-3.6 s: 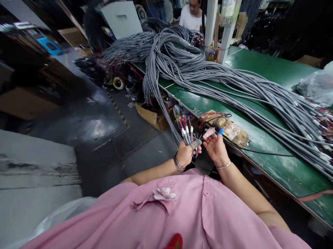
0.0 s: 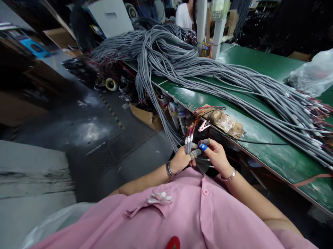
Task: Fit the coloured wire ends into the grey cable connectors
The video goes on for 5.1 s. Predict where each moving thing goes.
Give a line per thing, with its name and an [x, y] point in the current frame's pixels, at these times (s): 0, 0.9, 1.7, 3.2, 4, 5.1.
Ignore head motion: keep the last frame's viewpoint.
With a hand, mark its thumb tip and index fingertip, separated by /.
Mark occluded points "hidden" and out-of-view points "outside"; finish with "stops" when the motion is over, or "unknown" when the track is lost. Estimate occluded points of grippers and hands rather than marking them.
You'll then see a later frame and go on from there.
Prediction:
bunch of grey cables with coloured wire ends: [188, 147] [180, 137] [181, 136] [189, 143] [192, 145] [187, 140]
left hand: [202, 151]/[198, 155] [195, 138]/[192, 144] [196, 137]/[195, 143] [201, 150]/[196, 154] [201, 154]/[197, 157] [198, 146]/[195, 150]
right hand: [201, 146]/[200, 144] [198, 139]/[197, 139] [197, 136]/[197, 138] [201, 144]/[201, 138] [197, 146]/[197, 141] [204, 145]/[204, 138]

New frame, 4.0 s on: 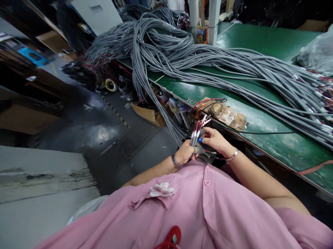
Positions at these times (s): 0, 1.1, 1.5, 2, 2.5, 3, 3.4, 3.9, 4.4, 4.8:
bunch of grey cables with coloured wire ends: [194, 141] [188, 137] [187, 136] [185, 134] [187, 127] [189, 126] [187, 127] [186, 129] [187, 128] [184, 131]
left hand: [204, 149]/[200, 152] [200, 142]/[197, 146] [200, 141]/[197, 145] [198, 139]/[196, 142] [197, 132]/[197, 136] [199, 132]/[198, 134] [198, 133]/[197, 136] [199, 134]/[198, 137] [199, 133]/[199, 136] [196, 135]/[197, 137]
right hand: [199, 141]/[199, 136] [206, 140]/[206, 133] [205, 140]/[206, 132] [206, 136]/[208, 131] [210, 119]/[204, 124] [211, 115]/[204, 122] [215, 115]/[204, 124] [209, 117]/[203, 122] [210, 115]/[203, 121] [210, 118]/[204, 121]

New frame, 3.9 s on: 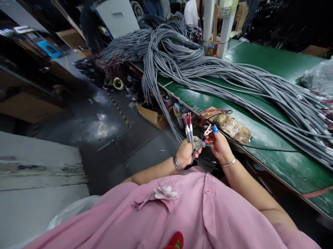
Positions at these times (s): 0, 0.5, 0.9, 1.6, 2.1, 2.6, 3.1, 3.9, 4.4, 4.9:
bunch of grey cables with coloured wire ends: [190, 137] [191, 136] [188, 138] [189, 136] [188, 137] [187, 136] [188, 135] [186, 136] [187, 137] [191, 145]
right hand: [215, 127]/[208, 131] [215, 125]/[208, 130] [215, 128]/[208, 131] [214, 126]/[208, 130] [220, 126]/[208, 130] [214, 129]/[210, 131] [216, 126]/[210, 129] [215, 128]/[210, 129] [216, 127]/[209, 130] [206, 144]/[206, 145]

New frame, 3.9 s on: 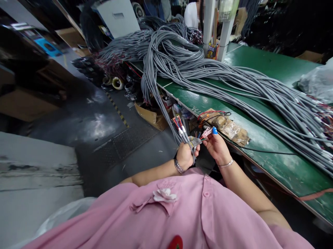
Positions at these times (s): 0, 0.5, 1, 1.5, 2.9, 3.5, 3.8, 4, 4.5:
bunch of grey cables with coloured wire ends: [185, 137] [186, 138] [190, 146] [189, 145] [187, 139] [189, 136] [190, 137] [190, 137] [187, 140]
left hand: [198, 141]/[198, 142] [199, 142]/[199, 144] [203, 150]/[200, 154] [203, 150]/[201, 154] [200, 143]/[200, 146] [200, 141]/[200, 144] [201, 142]/[201, 146] stops
right hand: [214, 130]/[208, 130] [215, 129]/[208, 132] [205, 145]/[205, 147] [208, 148]/[206, 147] [214, 131]/[206, 136] [215, 130]/[207, 135] [215, 127]/[206, 131] [217, 127]/[207, 133] [213, 130]/[208, 133]

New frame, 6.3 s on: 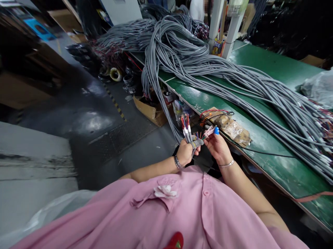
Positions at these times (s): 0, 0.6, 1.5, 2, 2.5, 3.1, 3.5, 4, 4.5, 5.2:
bunch of grey cables with coloured wire ends: [188, 136] [193, 147] [189, 138] [191, 136] [188, 139] [185, 140] [184, 138] [187, 141] [182, 137] [188, 135]
left hand: [202, 141]/[200, 143] [206, 153]/[201, 156] [202, 143]/[201, 145] [204, 140]/[201, 144] [201, 143]/[199, 146] [198, 142]/[197, 146] [197, 141]/[196, 144] [200, 144]/[198, 148] [197, 140]/[196, 142] [202, 139]/[200, 142]
right hand: [216, 129]/[210, 131] [204, 147]/[204, 148] [218, 131]/[209, 134] [215, 128]/[210, 131] [209, 142]/[206, 142] [202, 143]/[202, 143] [203, 141]/[204, 143] [202, 140]/[203, 144] [212, 135]/[206, 139] [216, 127]/[209, 131]

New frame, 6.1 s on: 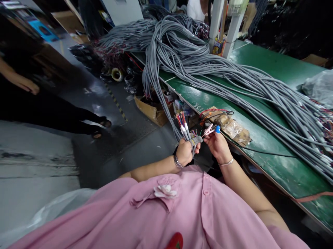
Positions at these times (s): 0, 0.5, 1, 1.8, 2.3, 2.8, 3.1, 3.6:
bunch of grey cables with coloured wire ends: [186, 134] [186, 134] [186, 135] [185, 134] [191, 139] [191, 140] [191, 141] [177, 136]
left hand: [200, 137]/[199, 140] [200, 137]/[199, 140] [199, 137]/[197, 141] [198, 134]/[197, 137] [203, 138]/[200, 139] [203, 140]/[200, 140] [203, 141]/[199, 142] [190, 137]/[189, 139]
right hand: [217, 127]/[209, 129] [217, 126]/[208, 131] [220, 126]/[209, 130] [218, 129]/[211, 131] [216, 126]/[211, 130] [216, 126]/[211, 130] [220, 128]/[212, 131] [211, 137]/[206, 139]

